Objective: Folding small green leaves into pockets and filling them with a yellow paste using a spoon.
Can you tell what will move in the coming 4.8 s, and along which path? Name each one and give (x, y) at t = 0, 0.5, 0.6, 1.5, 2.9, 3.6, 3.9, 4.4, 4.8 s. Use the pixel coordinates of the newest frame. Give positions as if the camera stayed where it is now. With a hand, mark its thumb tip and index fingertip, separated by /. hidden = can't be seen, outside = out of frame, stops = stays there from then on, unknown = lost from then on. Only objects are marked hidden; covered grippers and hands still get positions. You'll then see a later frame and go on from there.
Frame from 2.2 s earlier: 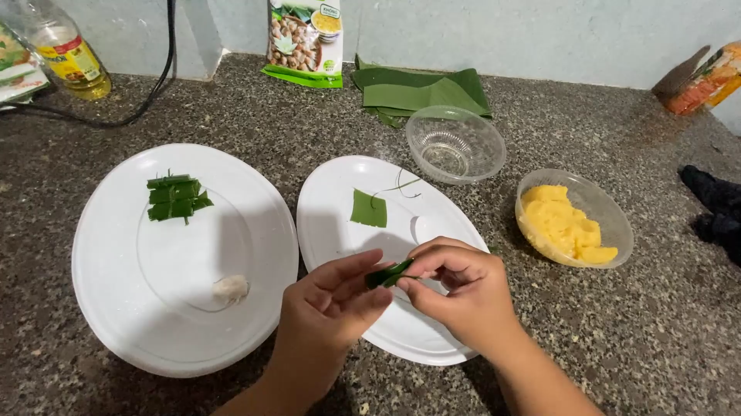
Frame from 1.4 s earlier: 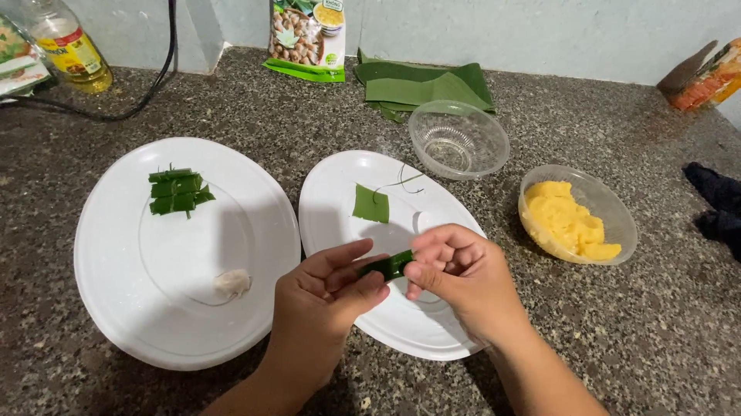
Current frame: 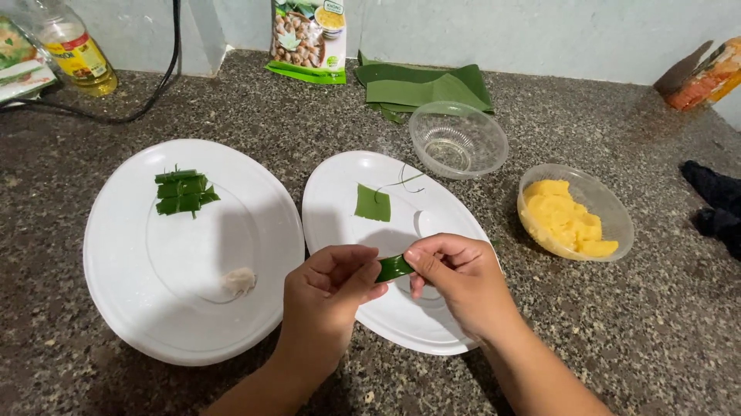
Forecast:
folded green leaf packet: (393, 268) (407, 292) (406, 294) (374, 261) (400, 271) (402, 273) (378, 252) (402, 276) (408, 295)
thin green leaf tying strip: (398, 184) (398, 184) (398, 184) (398, 184) hidden (416, 306) (407, 309) (393, 314) (398, 311)
left hand: (376, 270)/(377, 255) (409, 300)/(412, 294) (407, 299)/(405, 309) (371, 260)/(380, 256) (390, 282)/(385, 242) (391, 280)/(394, 270) (367, 260)/(373, 252) (388, 282)/(391, 275) (399, 296)/(401, 292)
right hand: (409, 256)/(403, 260) (413, 286)/(417, 287) (408, 286)/(416, 289) (424, 210)/(420, 197) (406, 245)/(395, 236) (402, 274)/(420, 258) (409, 252)/(408, 242) (389, 287)/(379, 248) (397, 269)/(388, 263)

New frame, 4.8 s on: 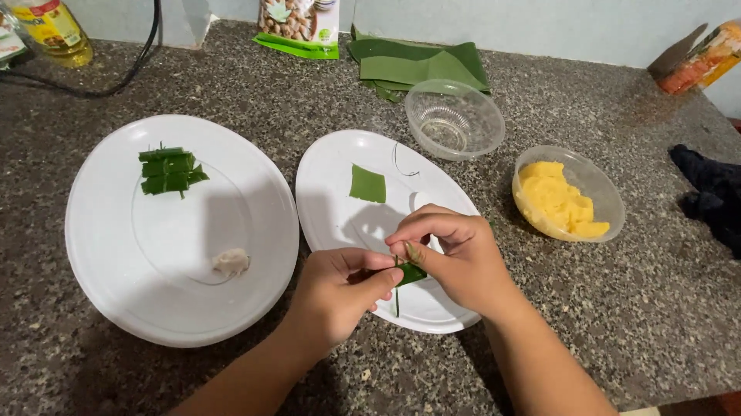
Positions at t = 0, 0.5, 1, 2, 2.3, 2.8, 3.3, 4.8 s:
folded green leaf packet: (408, 273) (374, 233) (374, 239) (375, 227) (371, 224) (379, 226) (388, 228) (388, 237)
thin green leaf tying strip: (397, 289) (369, 247) (368, 250) hidden hidden hidden hidden hidden
left hand: (398, 273)/(399, 270) (361, 235)/(364, 226) (362, 243)/(364, 229) (360, 240)/(361, 235) (356, 238)/(358, 232) (363, 241)/(367, 227) (382, 252)/(382, 245) (377, 267)/(374, 268)
right hand: (397, 247)/(388, 240) (411, 262)/(405, 243) (369, 267)/(362, 268) (371, 254)/(378, 249) (369, 262)/(371, 241) (382, 249)/(377, 249) (396, 247)/(391, 251) (398, 243)/(395, 254)

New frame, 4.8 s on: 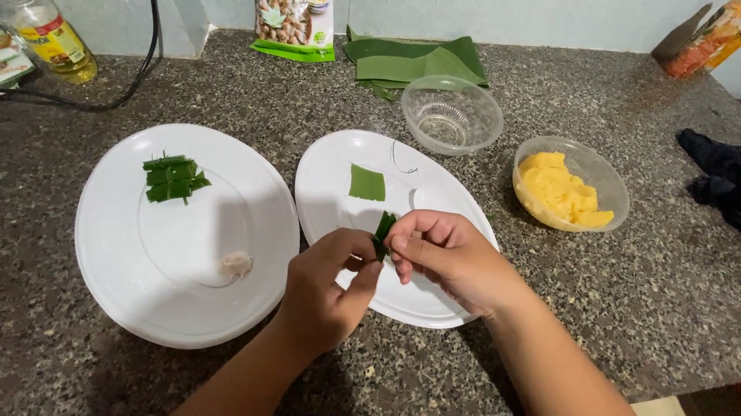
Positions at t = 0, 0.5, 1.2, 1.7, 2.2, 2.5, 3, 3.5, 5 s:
folded green leaf packet: (382, 235) (382, 255) (388, 241) (367, 233) (355, 234) (368, 246) stops
thin green leaf tying strip: hidden hidden hidden (380, 229) (358, 231) (364, 237) (372, 240) stops
left hand: (372, 265)/(369, 266) (361, 250)/(368, 261) (374, 247)/(379, 245) (349, 228)/(355, 235) (332, 222)/(340, 226) (346, 229)/(357, 233) (361, 234)/(369, 236) (349, 227)/(360, 231) (352, 232)/(356, 216)
right hand: (393, 240)/(391, 251) (391, 244)/(391, 252) (394, 232)/(392, 240) (387, 237)/(388, 206) (380, 247)/(387, 205) (379, 243)/(380, 240) (381, 240)/(386, 239) (380, 242)/(386, 242) (373, 253)/(374, 251)

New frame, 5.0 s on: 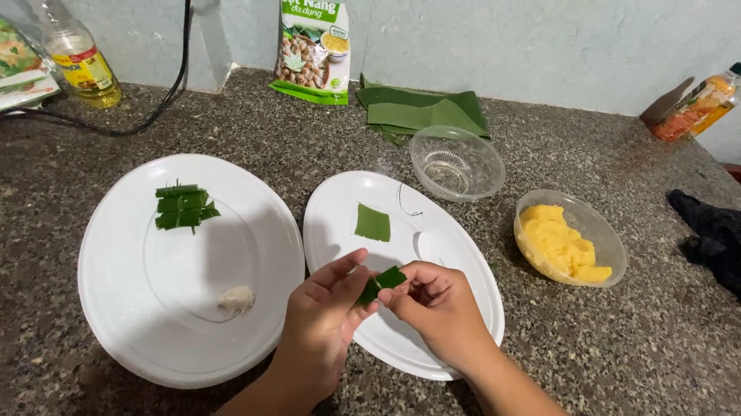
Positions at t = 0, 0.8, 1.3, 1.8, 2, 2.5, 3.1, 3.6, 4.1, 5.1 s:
folded green leaf packet: (381, 285) (381, 274) (410, 315) (401, 303) (402, 306) (401, 311) (406, 314) (400, 311) stops
thin green leaf tying strip: (379, 284) (370, 269) hidden hidden hidden (384, 319) (392, 288) (390, 289) hidden hidden
left hand: (361, 272)/(365, 255) (361, 275)/(369, 269) (400, 307)/(398, 311) (390, 293)/(393, 292) (392, 298)/(395, 297) (402, 319)/(390, 330) (393, 301)/(399, 309) (387, 299)/(393, 300) (375, 280)/(394, 296) (383, 309)/(391, 309)
right hand: (381, 295)/(382, 294) (421, 264)/(404, 265) (410, 296)/(406, 288) (402, 295)/(401, 286) (408, 301)/(400, 292) (402, 315)/(393, 309) (405, 301)/(405, 294) (410, 305)/(400, 302) (401, 306)/(396, 295) (413, 296)/(404, 299)

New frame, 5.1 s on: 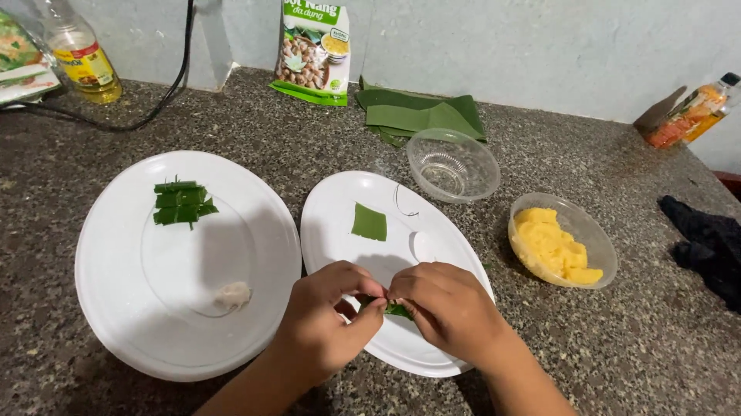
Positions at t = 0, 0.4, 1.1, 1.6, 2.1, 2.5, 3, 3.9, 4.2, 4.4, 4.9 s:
folded green leaf packet: (389, 307) (392, 311) (392, 311) (391, 310) (391, 314) (392, 314) (390, 317) (393, 316) (382, 304) (379, 289) (378, 274)
left hand: (375, 306)/(382, 306) (375, 309)/(377, 307) (376, 309)/(379, 308) (379, 310)/(383, 306) (374, 309)/(380, 308) (378, 313)/(382, 306) (372, 318)/(379, 309) (382, 296)/(378, 309) (374, 289)/(373, 295) (367, 279)/(369, 283) (362, 275)/(364, 271)
right hand: (404, 293)/(395, 296) (404, 297)/(393, 301) (405, 295)/(394, 300) (405, 295)/(396, 301) (404, 296)/(393, 301) (401, 302)/(397, 304) (397, 303)/(389, 306) (400, 304)/(396, 300) (401, 305)/(395, 303) (399, 300)/(390, 299) (376, 291)/(373, 302)

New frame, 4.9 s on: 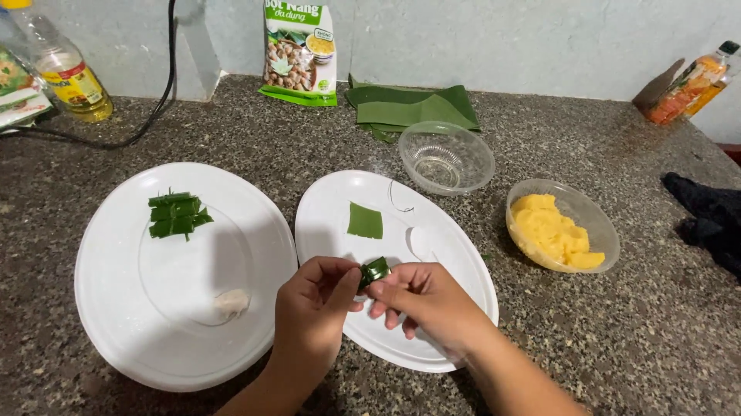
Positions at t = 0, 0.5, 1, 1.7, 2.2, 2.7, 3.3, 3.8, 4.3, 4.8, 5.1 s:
left hand: (355, 275)/(358, 271) (343, 266)/(343, 272) (348, 270)/(350, 269) (367, 283)/(371, 278) (363, 280)/(370, 279) (349, 272)/(360, 269) (357, 273)/(363, 271) (350, 271)/(356, 269) (357, 280)/(355, 269) (346, 280)/(350, 275) (354, 277)/(355, 269)
right hand: (371, 291)/(369, 301) (374, 293)/(380, 304) (394, 292)/(381, 275) (375, 287)/(376, 285) (373, 288)/(386, 296) (370, 291)/(375, 297) (369, 299)/(370, 284) (370, 289)/(378, 296) (369, 287)/(374, 290) (366, 287)/(373, 289) (370, 289)/(380, 290)

